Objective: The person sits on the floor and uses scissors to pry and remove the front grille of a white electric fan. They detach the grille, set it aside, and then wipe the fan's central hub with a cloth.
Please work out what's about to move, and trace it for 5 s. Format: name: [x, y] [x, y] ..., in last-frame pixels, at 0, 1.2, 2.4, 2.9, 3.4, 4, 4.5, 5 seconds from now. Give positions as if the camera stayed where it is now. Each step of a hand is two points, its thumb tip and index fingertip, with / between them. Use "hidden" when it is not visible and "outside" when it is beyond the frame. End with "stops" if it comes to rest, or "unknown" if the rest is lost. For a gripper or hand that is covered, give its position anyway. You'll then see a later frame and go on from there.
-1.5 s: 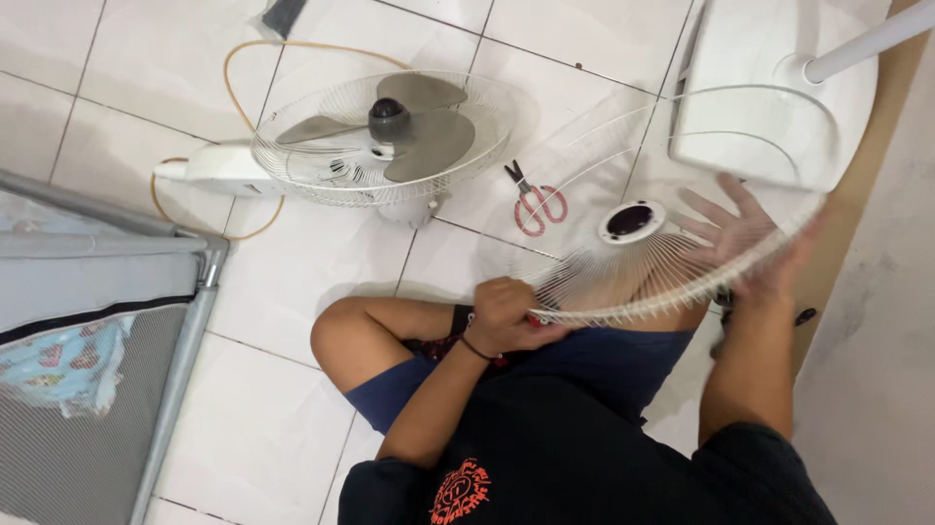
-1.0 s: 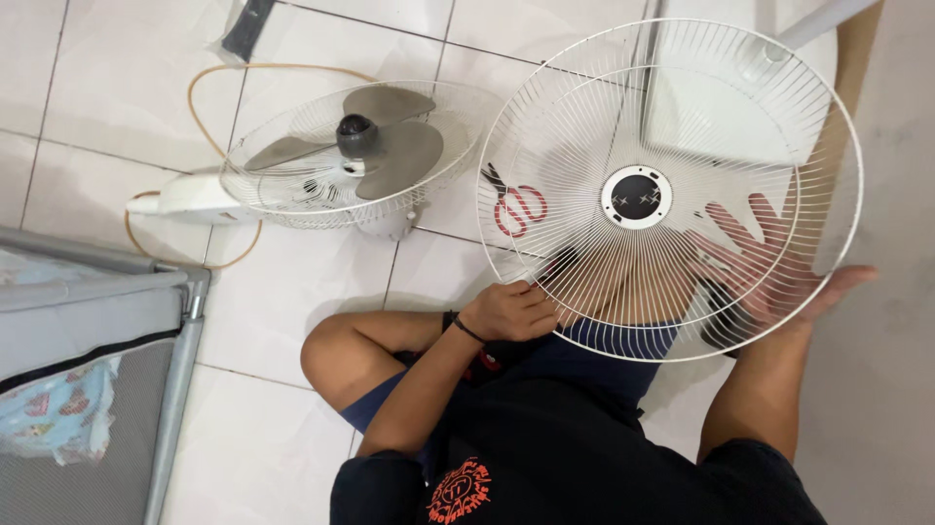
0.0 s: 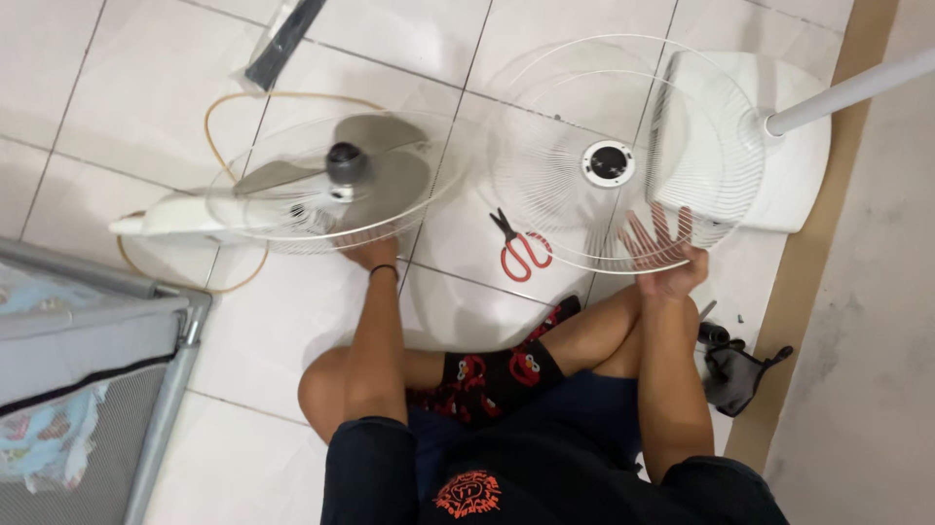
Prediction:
white wire front fan grille: [624, 155] [460, 183] [467, 183] [473, 182] [462, 185] [419, 176] [435, 175] [427, 190]
round black hub cap: [608, 163] [459, 190] [464, 188] [470, 189] [459, 196] [418, 186] [424, 183] [419, 193]
white fan head with blades and rear grille: [324, 194] [238, 160] stops
left hand: [391, 209]/[335, 211] [400, 263]/[390, 232] [481, 239]/[459, 191] [468, 256]/[442, 206] [377, 253]/[377, 246] [336, 267]/[340, 256] [351, 260]/[340, 246] [347, 260]/[339, 249]
right hand: [686, 247]/[681, 205] [552, 237]/[543, 201] [550, 232]/[544, 198] [566, 231]/[559, 198] [564, 237]/[547, 198] [536, 219]/[536, 211] [524, 214]/[534, 199] [532, 241]/[535, 233]

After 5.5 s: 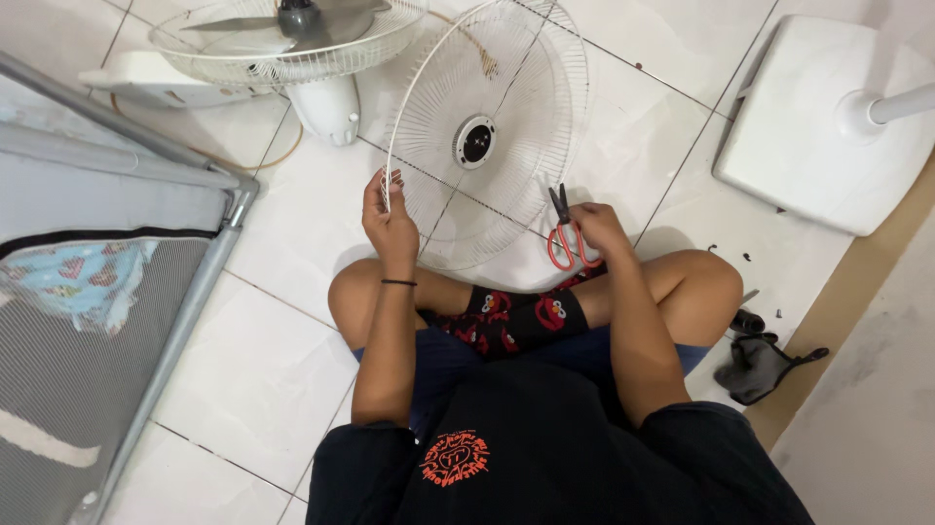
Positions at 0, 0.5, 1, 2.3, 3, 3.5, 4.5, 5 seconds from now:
white wire front fan grille: [485, 136] [504, 139] [510, 145] [515, 141] [517, 141] [518, 143] stops
round black hub cap: [476, 143] [494, 149] [502, 154] [506, 145] [508, 150] [509, 150] [502, 151] [504, 158]
red-handled scissors: [565, 229] [513, 190] [520, 199] [512, 197] [513, 193] [515, 192] [520, 196] [512, 203]
left hand: [394, 186]/[387, 170] [414, 178]/[403, 159] [420, 177]/[412, 157] [422, 179]/[418, 151] [416, 175]/[416, 149] [423, 180]/[420, 150] [411, 172]/[409, 142] [409, 175]/[410, 148]
right hand: [572, 212]/[568, 218] [509, 187]/[514, 188] [510, 191]/[519, 192] [502, 185]/[506, 187] [503, 182]/[505, 186] [503, 184]/[507, 185] [509, 174]/[510, 179] [497, 183]/[503, 191]

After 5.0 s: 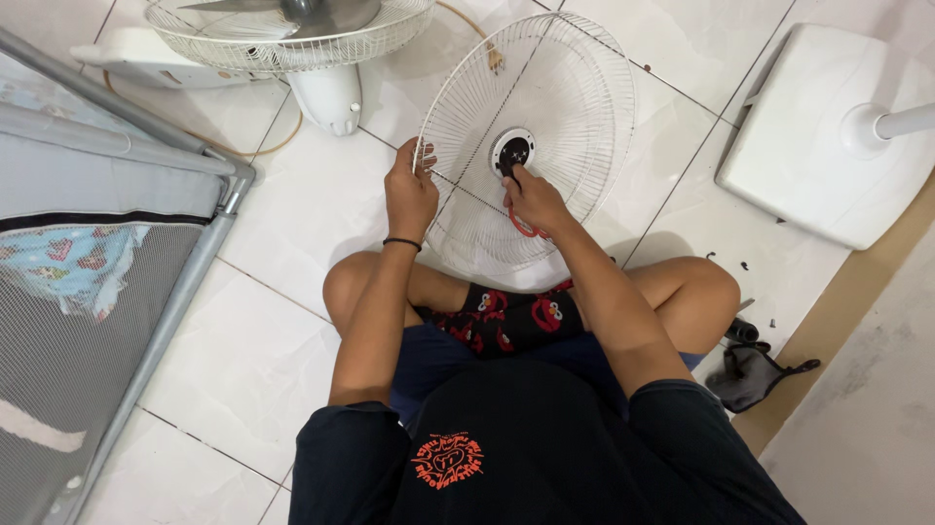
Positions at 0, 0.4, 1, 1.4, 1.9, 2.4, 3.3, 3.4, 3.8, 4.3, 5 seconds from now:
white wire front fan grille: [523, 143] [523, 142] [521, 145] [507, 150] [486, 161] [500, 156] [489, 157] [486, 150] [494, 148] [509, 161] [519, 180]
round black hub cap: [514, 153] [512, 152] [511, 150] [502, 159] [489, 167] [499, 160] [487, 160] [482, 154] [487, 154] [498, 167] [500, 184]
red-handled scissors: [520, 198] [518, 194] [513, 168] [534, 207] [528, 177] [533, 178] [594, 190] [629, 199] [597, 212] [589, 216] [589, 216]
left hand: [418, 166]/[420, 139] [419, 168]/[422, 139] [429, 177]/[429, 144] [400, 171]/[402, 141] [379, 170]/[383, 149] [392, 182]/[398, 154] [383, 178]/[383, 148] [381, 177]/[380, 142] [391, 173]/[391, 136] [420, 183]/[415, 146] [432, 192]/[430, 152]
right hand: [505, 179]/[511, 187] [504, 180]/[509, 184] [502, 181]/[509, 179] [526, 182]/[521, 188] [509, 178]/[515, 188] [514, 174]/[522, 168] [611, 168]/[602, 169] [640, 176]/[644, 173] [609, 202]/[629, 192] [481, 184]/[485, 179] [490, 198]/[493, 198]

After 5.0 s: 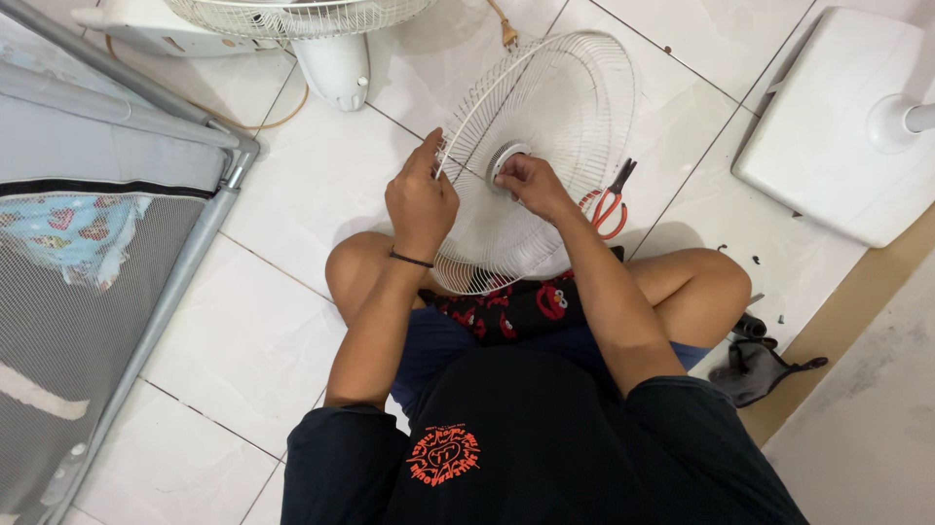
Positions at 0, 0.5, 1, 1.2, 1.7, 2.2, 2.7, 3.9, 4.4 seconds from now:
white wire front fan grille: [529, 162] [535, 166] [532, 169] [531, 171] [521, 147] [597, 79] [575, 108] [528, 96] [521, 98]
round black hub cap: [510, 166] [513, 170] [511, 171] [501, 167] [484, 170] [484, 170] [484, 170] [429, 169] [516, 171]
left hand: [437, 172]/[436, 130] [442, 173]/[448, 128] [448, 177]/[450, 132] [448, 172]/[447, 132] [427, 152]/[426, 111] [444, 153]/[463, 123] [488, 147]/[494, 104] [418, 169]/[436, 157] [466, 172]/[526, 164]
right hand: [498, 179]/[501, 179] [502, 180]/[502, 179] [500, 183]/[503, 184] [504, 184]/[499, 180] [595, 168]/[588, 159] [707, 139]/[666, 128] [711, 149]/[689, 134] [575, 174]/[578, 200] [699, 199]/[695, 193]

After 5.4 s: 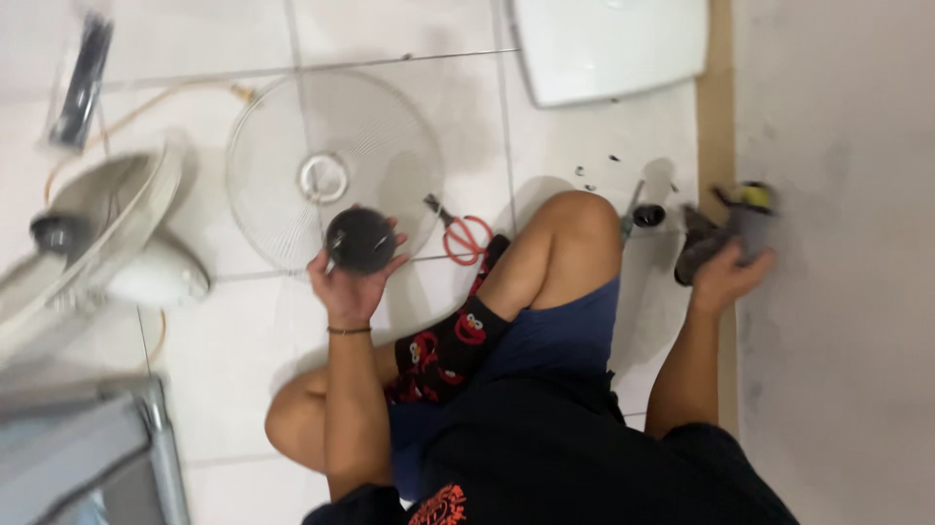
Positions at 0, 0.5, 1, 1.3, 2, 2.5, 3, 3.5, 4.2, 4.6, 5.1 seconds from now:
round black hub cap: [359, 241] [328, 255] [325, 284] [251, 314] [294, 305] [321, 312] [298, 316] [295, 308] [281, 317] [255, 310] [252, 324]
gray and yellow cloth: [730, 233] [353, 255] [323, 258] [375, 273] [332, 243] [325, 272] [336, 263] [333, 255] [346, 260] [371, 278] [350, 257]
left hand: [321, 249]/[362, 209] [351, 246]/[367, 223] [329, 271]/[346, 246] [262, 292]/[282, 242] [323, 264]/[335, 246] [353, 275]/[349, 272] [331, 278]/[329, 269] [337, 268]/[337, 269] [320, 274]/[316, 262] [277, 278]/[290, 265] [297, 276]/[299, 262]
right hand: [740, 244]/[758, 241] [385, 274]/[369, 256] [356, 286]/[350, 276] [400, 218]/[387, 213] [354, 237]/[350, 226] [360, 262]/[351, 253] [358, 249]/[353, 239] [358, 256]/[359, 249] [362, 241]/[355, 233] [378, 245]/[374, 251] [355, 233]/[349, 231]

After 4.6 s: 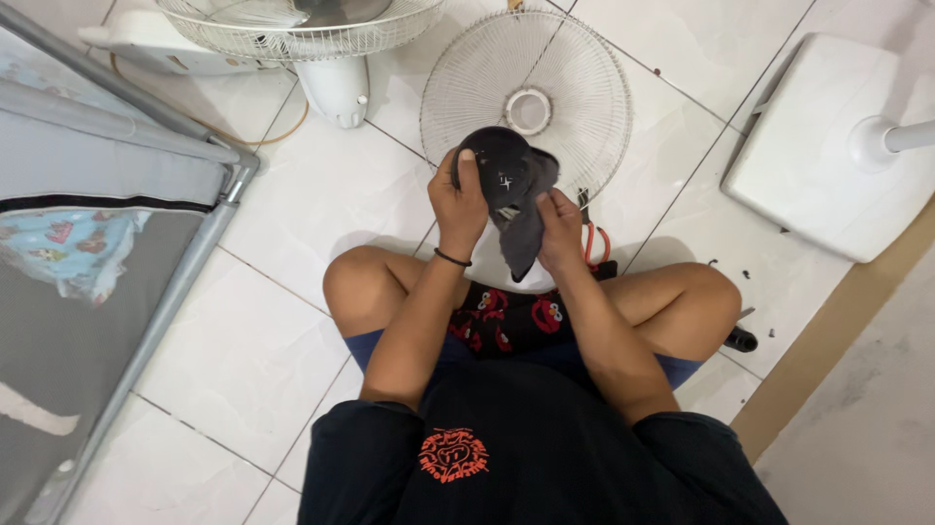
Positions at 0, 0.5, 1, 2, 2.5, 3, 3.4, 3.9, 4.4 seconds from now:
round black hub cap: [492, 166] [503, 176] [499, 175] [500, 170] [494, 172] [521, 188] [500, 169] [514, 198] [495, 172]
gray and yellow cloth: [526, 211] [539, 182] [534, 174] [533, 158] [521, 203] [532, 148] [526, 178] [527, 157] [516, 205]
left hand: [467, 154]/[480, 151] [494, 165]/[498, 155] [475, 170]/[483, 161] [481, 158]/[485, 152] [473, 165]/[479, 156] [517, 172]/[516, 172] [484, 166]/[486, 162] [512, 183]/[502, 188] [481, 165]/[480, 159]
right hand: [539, 190]/[531, 192] [543, 166]/[537, 161] [533, 182]/[522, 178] [538, 161]/[526, 161] [519, 188]/[516, 197] [542, 158]/[541, 153] [530, 180]/[518, 177] [531, 171]/[536, 175] [517, 184]/[507, 189]

